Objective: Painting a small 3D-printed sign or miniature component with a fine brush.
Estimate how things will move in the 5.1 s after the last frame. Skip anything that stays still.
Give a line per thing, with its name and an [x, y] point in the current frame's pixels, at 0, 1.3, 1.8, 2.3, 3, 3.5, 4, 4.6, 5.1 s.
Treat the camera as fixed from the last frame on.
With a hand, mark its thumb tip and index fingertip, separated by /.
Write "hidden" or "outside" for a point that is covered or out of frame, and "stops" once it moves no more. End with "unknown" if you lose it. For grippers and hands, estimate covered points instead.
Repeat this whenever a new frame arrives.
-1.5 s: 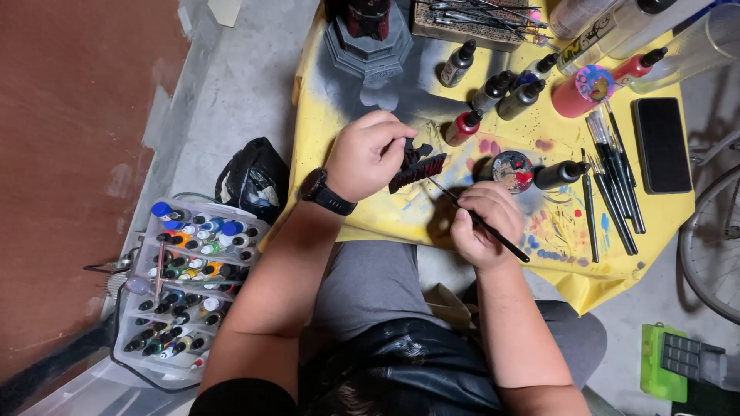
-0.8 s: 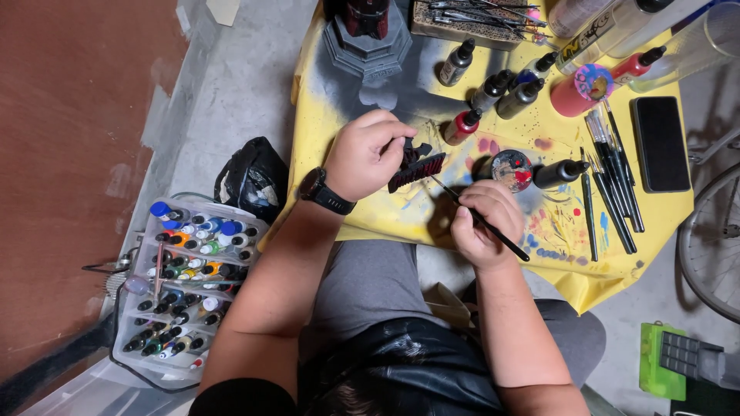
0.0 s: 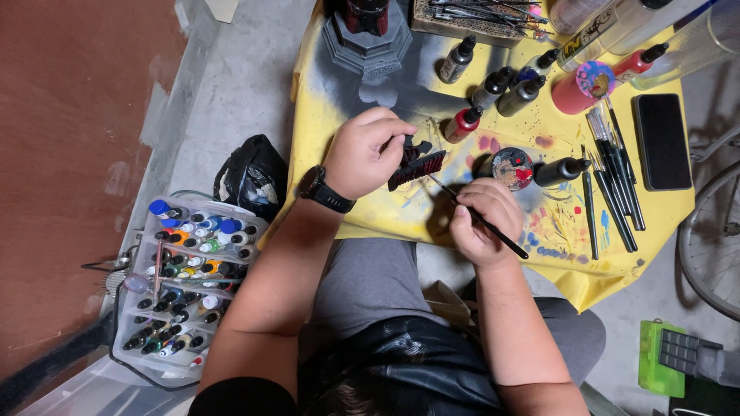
fine black paintbrush: [479, 218] [555, 238] [581, 239] [477, 216] stops
right hand: [457, 203]/[458, 200] [536, 219]/[534, 215] [563, 217]/[561, 216] [456, 203]/[458, 198] stops

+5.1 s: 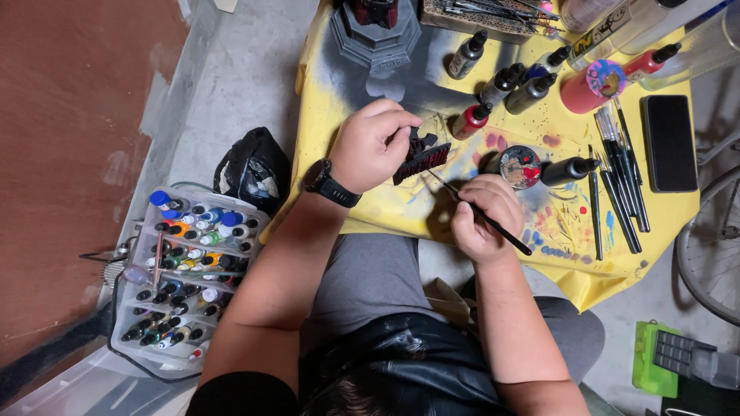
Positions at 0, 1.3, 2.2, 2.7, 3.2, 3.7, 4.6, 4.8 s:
fine black paintbrush: [480, 211] [596, 231] [481, 211] stops
right hand: [461, 199]/[461, 195] [579, 209]/[577, 210] [463, 196]/[463, 192] stops

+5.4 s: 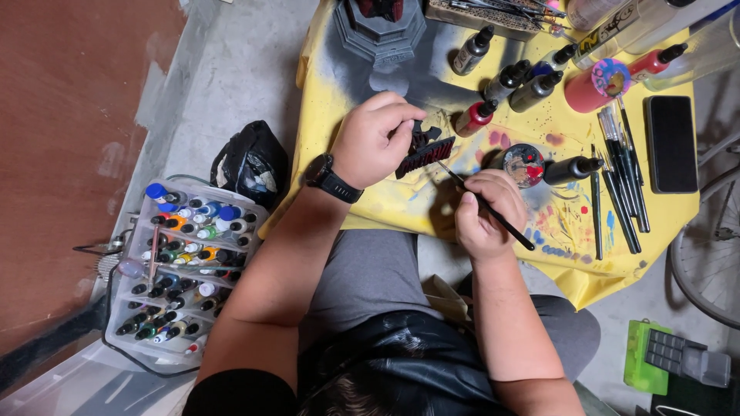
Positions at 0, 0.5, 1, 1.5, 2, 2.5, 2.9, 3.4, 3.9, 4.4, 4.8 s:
fine black paintbrush: [484, 205] [527, 226] [595, 226] [562, 230] [482, 205] stops
right hand: [468, 189]/[466, 185] [511, 210]/[509, 203] [578, 207]/[574, 206] [545, 210]/[543, 205] [464, 191]/[465, 187] [463, 186]/[462, 183] stops

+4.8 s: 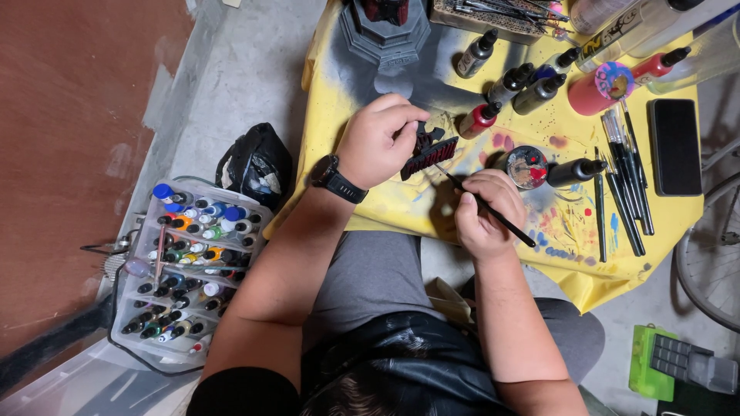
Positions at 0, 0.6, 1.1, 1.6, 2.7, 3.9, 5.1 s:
fine black paintbrush: [484, 205] [482, 205] [506, 222] [592, 228] [485, 205] stops
right hand: [465, 188]/[463, 184] [463, 188]/[461, 186] [487, 212]/[483, 202] [579, 210]/[575, 210] [467, 189]/[466, 189] stops

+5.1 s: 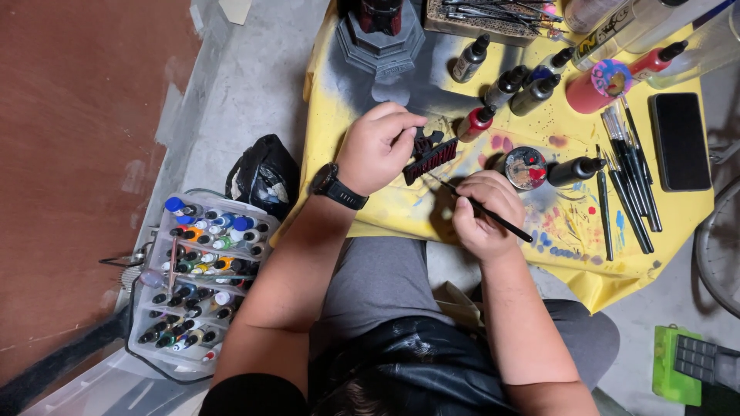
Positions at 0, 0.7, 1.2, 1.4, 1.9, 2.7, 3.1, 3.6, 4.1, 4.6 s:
fine black paintbrush: [480, 207] [481, 207] [483, 208] [482, 207] [484, 209] [482, 210] [482, 209] [505, 221] [594, 231] [591, 237]
right hand: [460, 193]/[460, 191] [460, 193]/[460, 191] [463, 193]/[462, 193] [464, 192]/[463, 191] [463, 194]/[463, 192] [463, 198]/[462, 198] [464, 196]/[463, 195] [486, 211]/[484, 205] [577, 211]/[574, 210] [571, 216]/[569, 214]

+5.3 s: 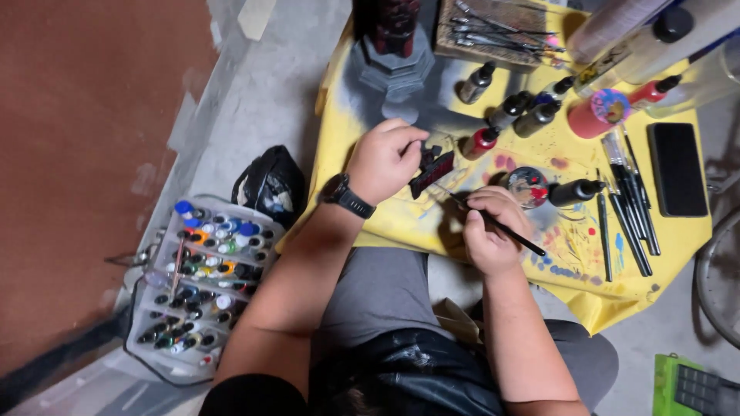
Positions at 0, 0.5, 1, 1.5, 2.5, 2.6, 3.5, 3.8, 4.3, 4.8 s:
fine black paintbrush: [489, 218] [481, 218] [483, 217] [482, 217] [481, 219] [482, 218] [481, 218] [519, 236] [593, 250] [591, 257]
right hand: [470, 206]/[471, 206] [460, 204]/[460, 204] [462, 201]/[462, 201] [462, 204]/[462, 205] [461, 206]/[461, 205] [461, 204]/[462, 204] [461, 206]/[461, 205] [501, 222]/[500, 216] [575, 230]/[573, 229] [570, 234]/[569, 232]

